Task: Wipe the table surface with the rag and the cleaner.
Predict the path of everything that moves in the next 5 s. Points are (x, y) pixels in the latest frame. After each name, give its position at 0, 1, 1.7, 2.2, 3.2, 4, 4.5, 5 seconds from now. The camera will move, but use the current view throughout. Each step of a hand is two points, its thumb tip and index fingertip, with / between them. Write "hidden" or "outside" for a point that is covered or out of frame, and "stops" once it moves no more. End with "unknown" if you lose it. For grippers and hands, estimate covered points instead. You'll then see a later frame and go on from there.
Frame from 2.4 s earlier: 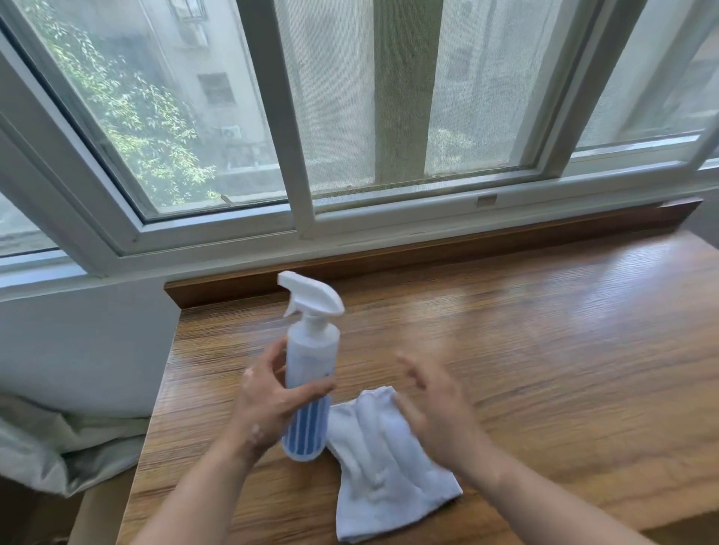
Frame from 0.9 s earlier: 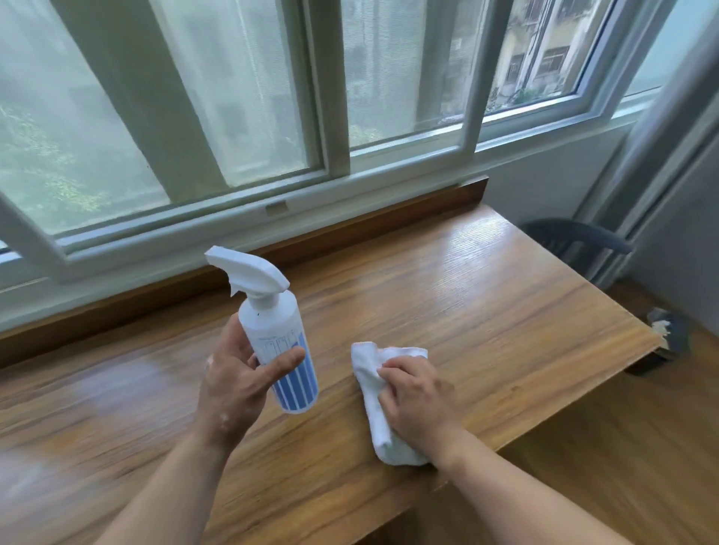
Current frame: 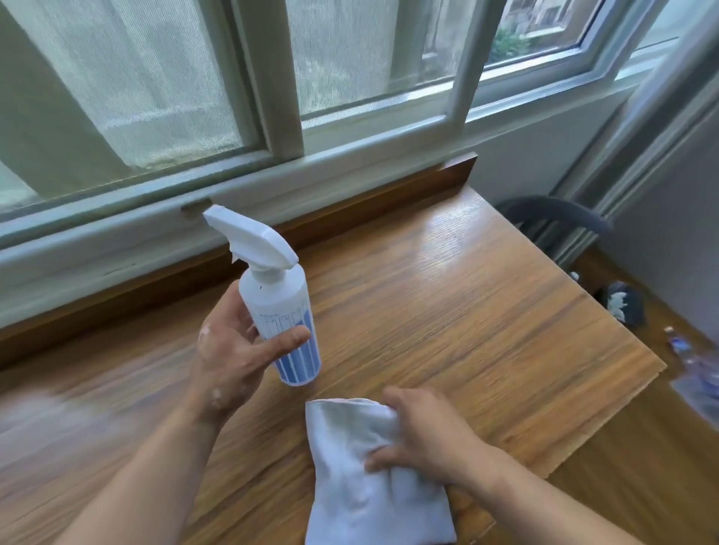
white spray bottle with blue stripes: (277, 303) (408, 212) (425, 176) (392, 186) stops
white folded rag: (368, 478) (507, 293) (503, 264) (499, 267) (494, 269) (479, 244) (461, 224) (459, 221)
left hand: (312, 334)/(286, 277) (430, 226)/(398, 198) (453, 198)/(408, 168) (413, 223)/(369, 205) (466, 267)/(455, 249) (454, 250)/(445, 224) (452, 216)/(423, 200) (489, 247)/(444, 205)
right hand: (364, 467)/(398, 424) (503, 285)/(502, 259) (498, 250)/(485, 228) (498, 244)/(486, 197) (512, 250)/(502, 224) (502, 236)/(487, 207) (483, 213)/(481, 183) (482, 228)/(463, 198)

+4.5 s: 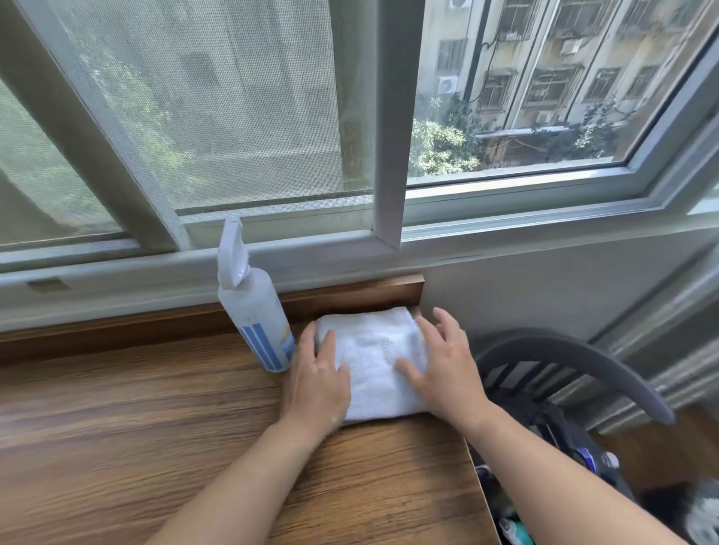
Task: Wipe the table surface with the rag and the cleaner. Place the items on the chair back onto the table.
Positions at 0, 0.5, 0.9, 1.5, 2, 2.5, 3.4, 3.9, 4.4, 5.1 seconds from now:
black tray with kettle and amenities: hidden hidden hidden hidden hidden (511, 495) (511, 495) (513, 493) (502, 490) (532, 510)
black hair dryer with gray pouch: (553, 440) (553, 440) (553, 440) (553, 440) (553, 440) (553, 440) (553, 440) (553, 440) (549, 464) (585, 480)
water bottle with blue label: (589, 461) (589, 461) (589, 461) (589, 461) (589, 461) (589, 461) (589, 461) (589, 461) (584, 451) (620, 465)
left hand: (347, 355)/(328, 323) (380, 413)/(349, 336) (371, 409)/(347, 346) (368, 438)/(340, 365) outside/(361, 442) outside/(540, 480) outside/(499, 509) (526, 540)/(474, 489) (508, 516)/(457, 480) (544, 540)/(495, 494)
right hand: (399, 360)/(416, 318) (383, 382)/(385, 332) (402, 406)/(401, 345) (408, 420)/(410, 362) outside/(521, 478) outside/(677, 484) (628, 536)/(609, 479) (605, 533)/(601, 468) (593, 526)/(586, 463) (627, 542)/(620, 483)

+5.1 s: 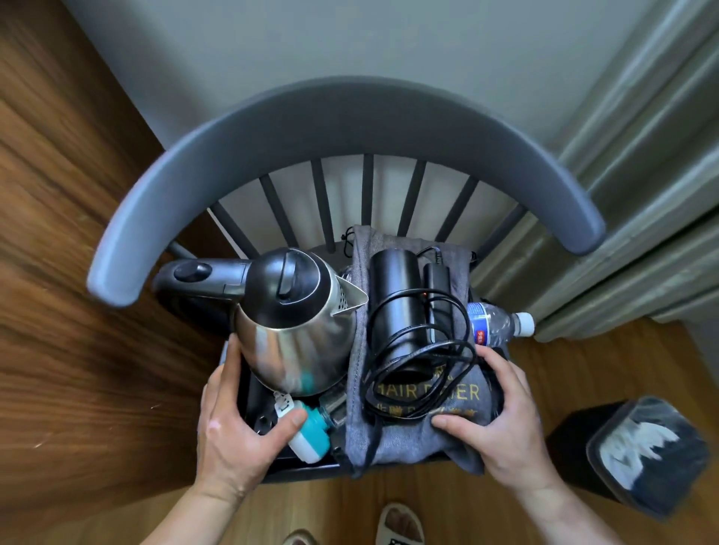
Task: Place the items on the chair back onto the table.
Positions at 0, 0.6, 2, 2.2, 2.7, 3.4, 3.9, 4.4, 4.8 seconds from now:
black tray with kettle and amenities: (357, 388) (376, 400) hidden hidden hidden hidden hidden hidden hidden
black hair dryer with gray pouch: (409, 337) (668, 216) hidden hidden hidden hidden hidden hidden hidden
water bottle with blue label: (483, 325) outside hidden hidden hidden hidden hidden hidden hidden
left hand: (299, 411)/(235, 332) outside unknown

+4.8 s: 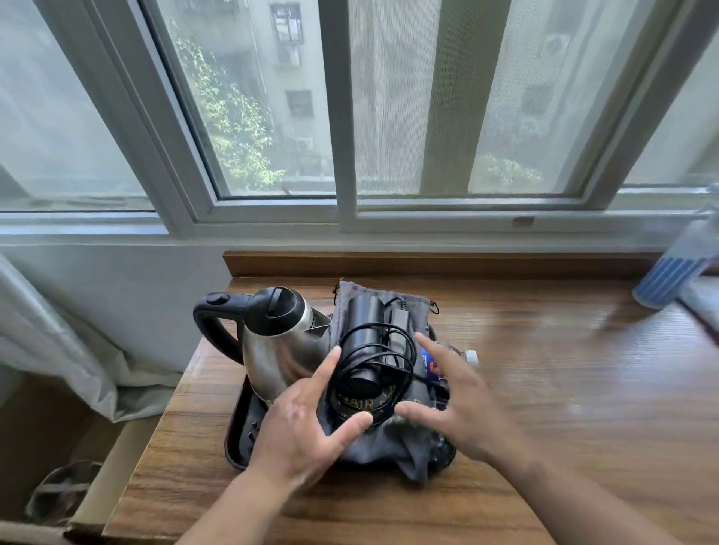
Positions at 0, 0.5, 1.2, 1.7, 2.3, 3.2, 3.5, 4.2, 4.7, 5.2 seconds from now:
black hair dryer with gray pouch: (375, 362) (379, 355) (524, 348) (587, 398) (588, 389) stops
water bottle with blue label: (436, 362) (436, 362) (436, 362) (436, 362) (436, 362) (411, 358) (414, 346) (376, 331) (362, 342) (365, 335)
water bottle with blue label: hidden hidden (380, 328) (380, 328) (380, 328) (380, 328) (380, 328) (380, 328) (371, 324) (382, 302)
left hand: (367, 415)/(336, 343) (387, 374)/(360, 328) (554, 387)/(532, 336) (623, 427)/(600, 381) (617, 446)/(566, 386) (433, 377)/(418, 331) (430, 366)/(420, 321) (398, 358)/(368, 323) (390, 363)/(348, 327) (390, 354)/(350, 325)
right hand: (395, 412)/(413, 331) (380, 413)/(398, 325) (553, 436)/(552, 342) (641, 466)/(614, 386) (670, 422)/(657, 390) (470, 358)/(468, 344) (480, 336)/(472, 319) (424, 341)/(421, 306) (373, 350)/(370, 315) (387, 335)/(394, 306)

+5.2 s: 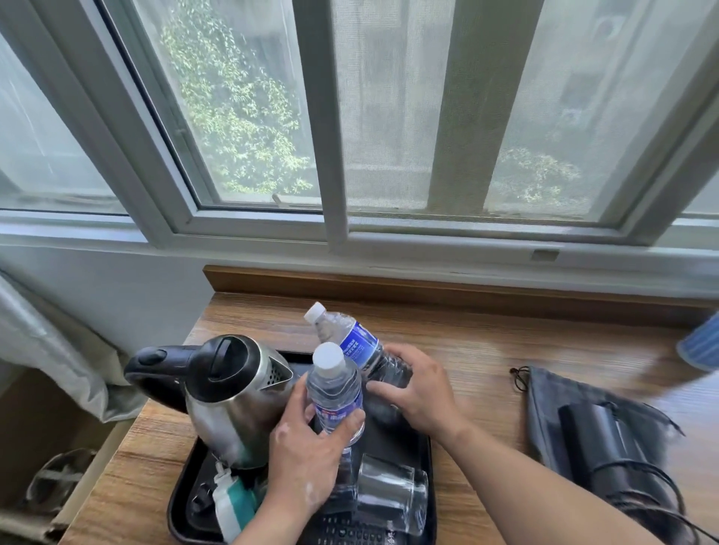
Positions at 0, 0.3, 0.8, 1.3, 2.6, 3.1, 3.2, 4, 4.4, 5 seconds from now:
water bottle with blue label: (335, 396) (338, 378) (342, 363) (352, 355) (357, 348) stops
water bottle with blue label: (363, 348) (375, 349) (388, 351) (407, 362) (403, 364) (406, 353) (407, 350) (407, 345) (407, 346) (405, 350)
left hand: (364, 420)/(323, 375) (364, 396)/(329, 358) (368, 380)/(331, 345) (379, 371)/(344, 335) (374, 391)/(351, 358) (377, 390)/(358, 358) (377, 388)/(358, 354) (374, 384)/(355, 350) (375, 384)/(355, 348) (356, 478)/(338, 387)
right hand: (367, 386)/(381, 348) (372, 386)/(388, 353) (386, 390)/(399, 349) (394, 398)/(409, 354) (384, 403)/(400, 370) (389, 395)/(401, 362) (390, 393)/(403, 360) (390, 396)/(406, 353) (391, 396)/(405, 356) (412, 457)/(425, 400)

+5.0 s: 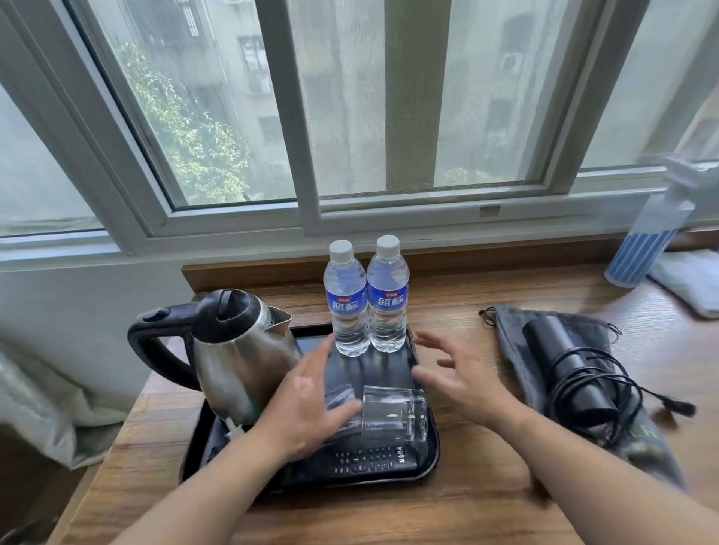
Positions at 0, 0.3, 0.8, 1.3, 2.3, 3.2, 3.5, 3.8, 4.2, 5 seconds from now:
clear drinking glass: (343, 409) (343, 409) (342, 417) (340, 399) (348, 377) (346, 361) stops
clear drinking glass: (394, 412) (394, 412) (396, 413) (403, 388) (394, 375) (390, 360) stops
left hand: (362, 403)/(334, 331) (341, 446)/(326, 376) (341, 450)/(338, 397) (350, 425)/(328, 380) (370, 396)/(334, 342) (348, 367)/(327, 350) (349, 367)/(328, 350) (344, 381)/(319, 355) (306, 472)/(304, 431) (322, 470)/(313, 424)
right hand: (408, 372)/(411, 331) (406, 444)/(405, 376) (409, 447)/(409, 374) (411, 417)/(414, 346) (386, 399)/(403, 334) (394, 382)/(406, 339) (396, 381)/(406, 340) (407, 396)/(409, 362) (397, 459)/(397, 423) (408, 451)/(410, 425)

